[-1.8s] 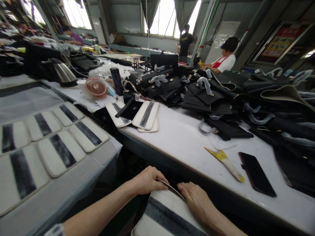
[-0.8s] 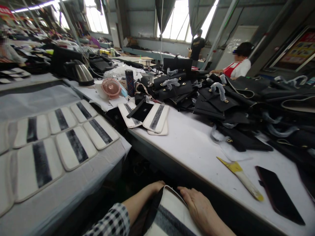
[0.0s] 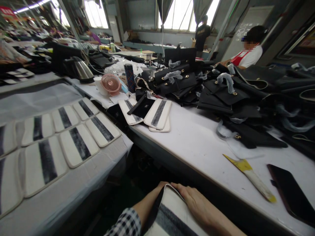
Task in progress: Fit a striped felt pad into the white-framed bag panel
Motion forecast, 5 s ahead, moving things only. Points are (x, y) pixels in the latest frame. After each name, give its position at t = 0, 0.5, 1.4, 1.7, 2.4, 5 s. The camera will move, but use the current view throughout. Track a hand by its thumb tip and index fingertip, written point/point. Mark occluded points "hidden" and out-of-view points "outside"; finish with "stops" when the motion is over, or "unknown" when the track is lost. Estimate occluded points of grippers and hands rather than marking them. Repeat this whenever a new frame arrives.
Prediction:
black bag with white striped bottom panel: (173, 220) (174, 221) outside outside outside outside
right hand: (180, 188)/(168, 184) (172, 185)/(162, 184) (222, 229)/(208, 210) outside/(236, 233) (210, 215)/(201, 197) unknown

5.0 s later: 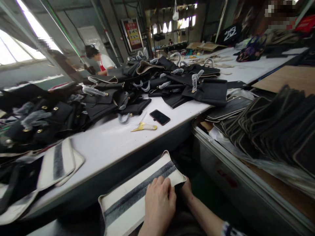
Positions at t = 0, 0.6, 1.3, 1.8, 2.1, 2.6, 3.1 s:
black bag with white striped bottom panel: (140, 191) (138, 192) (139, 191) (139, 191) (138, 189) (135, 192) (133, 194)
left hand: (168, 187)/(170, 193) (168, 189)/(171, 194) (153, 209)/(154, 212) (146, 204)/(150, 212) (146, 209)/(143, 205) (124, 229)/(124, 235) outside

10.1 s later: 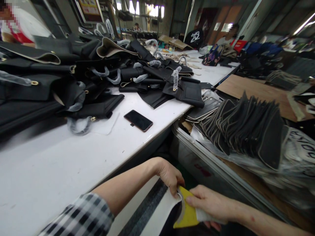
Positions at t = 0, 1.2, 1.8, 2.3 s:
black bag with white striped bottom panel: (147, 212) (148, 209) outside (140, 235)
yellow scraper tool: (191, 210) (176, 211) (165, 213) hidden
left hand: (174, 202)/(182, 197) (171, 194)/(184, 191) (181, 208)/(174, 195) (180, 194)/(178, 175)
right hand: (185, 199)/(191, 214) (173, 197)/(175, 219) (167, 199)/(166, 232) unknown

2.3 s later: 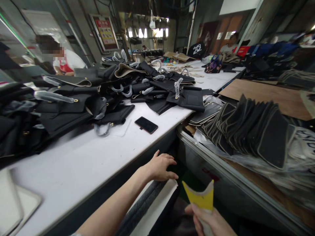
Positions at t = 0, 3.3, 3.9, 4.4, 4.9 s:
black bag with white striped bottom panel: (147, 206) (156, 200) (156, 198) (156, 195) (156, 195)
left hand: (178, 179)/(178, 166) (162, 175)/(159, 163) (162, 176)/(158, 161) (162, 173)/(163, 169) (161, 172)/(164, 171)

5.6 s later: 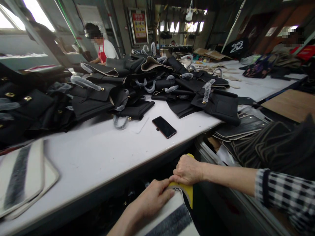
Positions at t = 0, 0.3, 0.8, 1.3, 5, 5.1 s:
black bag with white striped bottom panel: (167, 223) (169, 223) (166, 224) outside outside outside
yellow scraper tool: (186, 186) (186, 187) (187, 194) (186, 205) outside outside
left hand: (173, 192)/(173, 197) (174, 191)/(172, 196) (174, 190)/(172, 196) (172, 181)/(177, 192) outside outside
right hand: (171, 178)/(181, 176) (171, 177)/(181, 178) (172, 178)/(182, 183) (175, 185)/(183, 193) outside outside

